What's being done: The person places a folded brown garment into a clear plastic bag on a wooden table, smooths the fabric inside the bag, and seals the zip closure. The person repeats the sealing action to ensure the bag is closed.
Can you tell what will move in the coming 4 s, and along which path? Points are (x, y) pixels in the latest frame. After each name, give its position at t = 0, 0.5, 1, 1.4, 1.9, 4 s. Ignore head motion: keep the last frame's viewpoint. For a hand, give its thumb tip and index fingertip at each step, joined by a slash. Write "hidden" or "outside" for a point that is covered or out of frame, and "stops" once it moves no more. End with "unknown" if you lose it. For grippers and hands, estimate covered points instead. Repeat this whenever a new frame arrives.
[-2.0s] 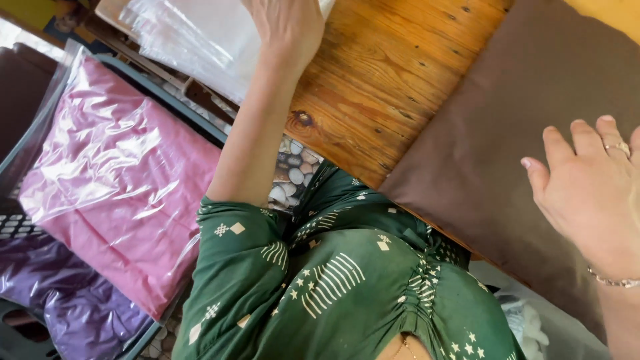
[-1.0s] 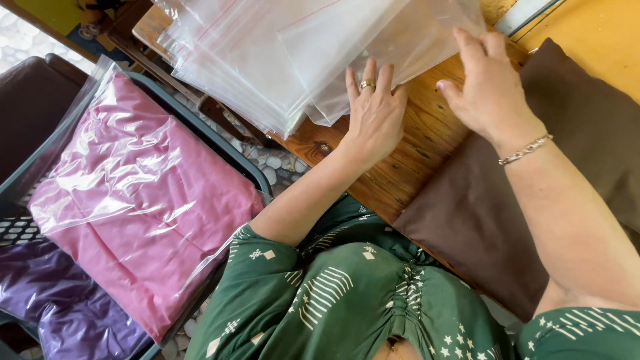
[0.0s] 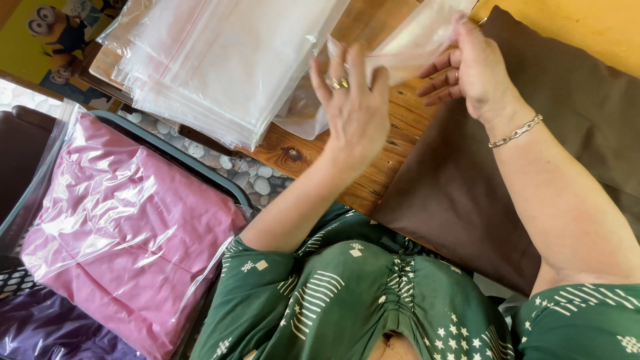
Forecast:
folded brown garment: (510, 170) (510, 170) (510, 170) (510, 170) (510, 170) (591, 197)
clear plastic zip bag: (385, 60) (385, 81) (387, 81) (394, 86) (401, 93) (418, 115)
left hand: (371, 86)/(375, 76) (443, 213)/(444, 193) (461, 216)/(464, 198) (475, 120)/(459, 117) (418, 73)/(418, 59) (458, 119)/(522, 103)
right hand: (453, 20)/(427, 49) (434, 91)/(434, 101) (443, 102)/(457, 81) (473, 98)/(475, 80) (455, 132)/(478, 84) outside

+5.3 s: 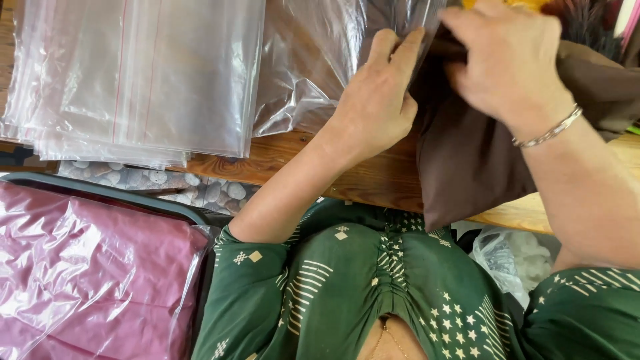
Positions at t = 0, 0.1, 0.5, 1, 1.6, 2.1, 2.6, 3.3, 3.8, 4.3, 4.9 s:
folded brown garment: (490, 130) (493, 124) (509, 103) (517, 104) (492, 135) (518, 126) (508, 145) (506, 115) (503, 128) (516, 96) (503, 85)
clear plastic zip bag: (335, 55) (332, 50) (332, 53) (341, 55) (364, 59) (412, 63) (394, 46) (387, 45) (365, 50) (439, 42) (458, 34)
left hand: (399, 96)/(416, 30) (380, 95)/(394, 37) (405, 80)/(408, 52) (422, 53)/(427, 2) (336, 22)/(313, 9) (304, 9)/outside (491, 114)/(503, 45) (528, 86)/(529, 12) (517, 66)/(505, 72) (526, 128)/(497, 92) (418, 105)/(432, 103)
right hand: (449, 63)/(444, 16) (470, 44)/(473, 30) (422, 84)/(426, 99) (412, 63)/(431, 51) (458, 67)/(439, 60) (542, 63)/(540, 70) (449, 135)/(523, 36) (496, 142)/(476, 137) (491, 150)/(509, 127) (573, 103)/(571, 81) (569, 74)/(584, 60)

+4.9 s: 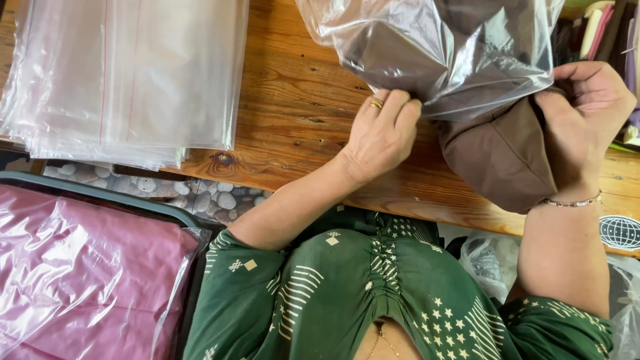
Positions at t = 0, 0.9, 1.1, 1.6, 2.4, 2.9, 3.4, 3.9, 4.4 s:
folded brown garment: (480, 90) (485, 107) (502, 109) (507, 110) (460, 107) (461, 112) (447, 139) (462, 122) (441, 115)
clear plastic zip bag: (440, 45) (455, 47) (482, 49) (473, 50) (424, 66) (424, 71) (425, 104) (435, 96) (419, 92)
left hand: (404, 107)/(417, 106) (373, 79)/(387, 57) (381, 101)/(379, 48) (402, 100)/(371, 60) (412, 183)/(405, 178) (459, 136)/(478, 122) (509, 136)/(514, 62) (584, 158)/(609, 64) (524, 161)/(543, 92)
right hand: (540, 85)/(552, 72) (541, 89)/(547, 78) (572, 79)/(578, 71) (575, 85)/(583, 71) (531, 139)/(622, 77) (555, 123)/(578, 123) (501, 159)/(552, 101) (583, 137)/(590, 113) (563, 137)/(597, 99)

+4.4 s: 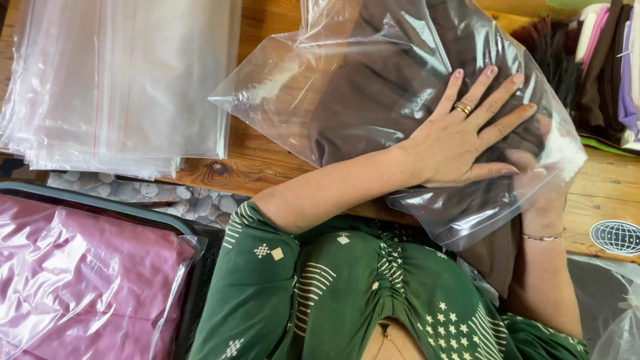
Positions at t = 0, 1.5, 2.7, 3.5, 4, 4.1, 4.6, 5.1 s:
folded brown garment: (435, 125) (433, 103) (458, 134) (420, 119) (401, 103) (398, 101) (405, 104) (393, 114)
clear plastic zip bag: (410, 105) (430, 102) (454, 130) (425, 119) (406, 103) (407, 101) (420, 109) (413, 116)
left hand: (515, 174)/(532, 106) (531, 145)/(542, 68) (464, 121)/(448, 53) (450, 99)/(437, 38) (487, 124)/(489, 53) (485, 123)/(489, 53) (464, 119)/(471, 58) (456, 120)/(454, 72)
right hand: (558, 145)/(593, 108) (561, 126)/(540, 73) unknown

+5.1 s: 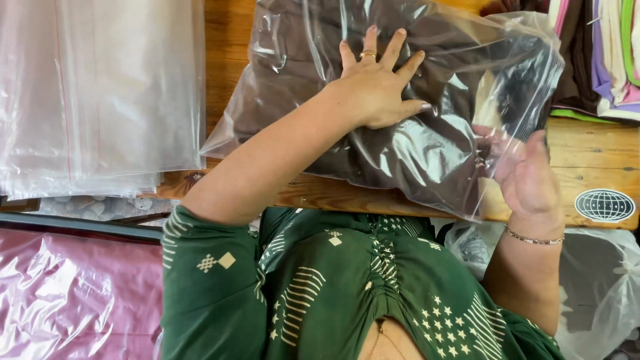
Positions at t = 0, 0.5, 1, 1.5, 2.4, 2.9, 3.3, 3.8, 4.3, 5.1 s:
folded brown garment: (365, 105) (373, 94) (380, 90) (376, 89) (371, 79) (367, 81) (362, 81) (372, 97) stops
clear plastic zip bag: (385, 105) (383, 94) (385, 90) (380, 89) (381, 80) (377, 81) (372, 82) (382, 93) (376, 91) (379, 96)
left hand: (427, 105)/(422, 55) (462, 76)/(469, 11) (463, 94)/(473, 22) (458, 89)/(460, 32) (443, 54)/(447, 10) outside unknown
right hand: (535, 136)/(483, 152) (493, 77)/(494, 71) (501, 33)/(502, 15) (498, 96)/(524, 43) (401, 138)/(419, 90) (378, 183)/(395, 117) (401, 161)/(378, 143) (388, 150)/(407, 87) (383, 147)/(397, 98) (401, 134)/(398, 90)

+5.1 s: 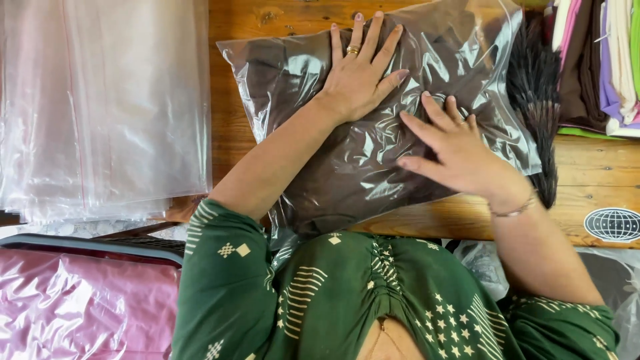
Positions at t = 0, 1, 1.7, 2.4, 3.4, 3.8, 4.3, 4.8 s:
folded brown garment: (370, 120) (372, 135) (351, 119) (359, 122) (361, 126) (359, 125) (356, 126) (352, 120)
clear plastic zip bag: (380, 120) (386, 134) (371, 117) (373, 120) (371, 120) (369, 125) (366, 126) (358, 120)
left hand: (405, 72)/(398, 27) (383, 101)/(363, 26) (381, 113)/(374, 46) (389, 122)/(386, 57) (385, 116)/(380, 57) (374, 96)/(364, 53) (455, 98)/(446, 22) (441, 105)/(434, 40)
right hand: (402, 162)/(399, 115) (535, 104)/(491, 72) (422, 97)/(430, 111) (426, 75)/(428, 59) (389, 173)/(411, 120) (488, 107)/(502, 80) (514, 25)/(489, 34) (457, 40)/(451, 49)

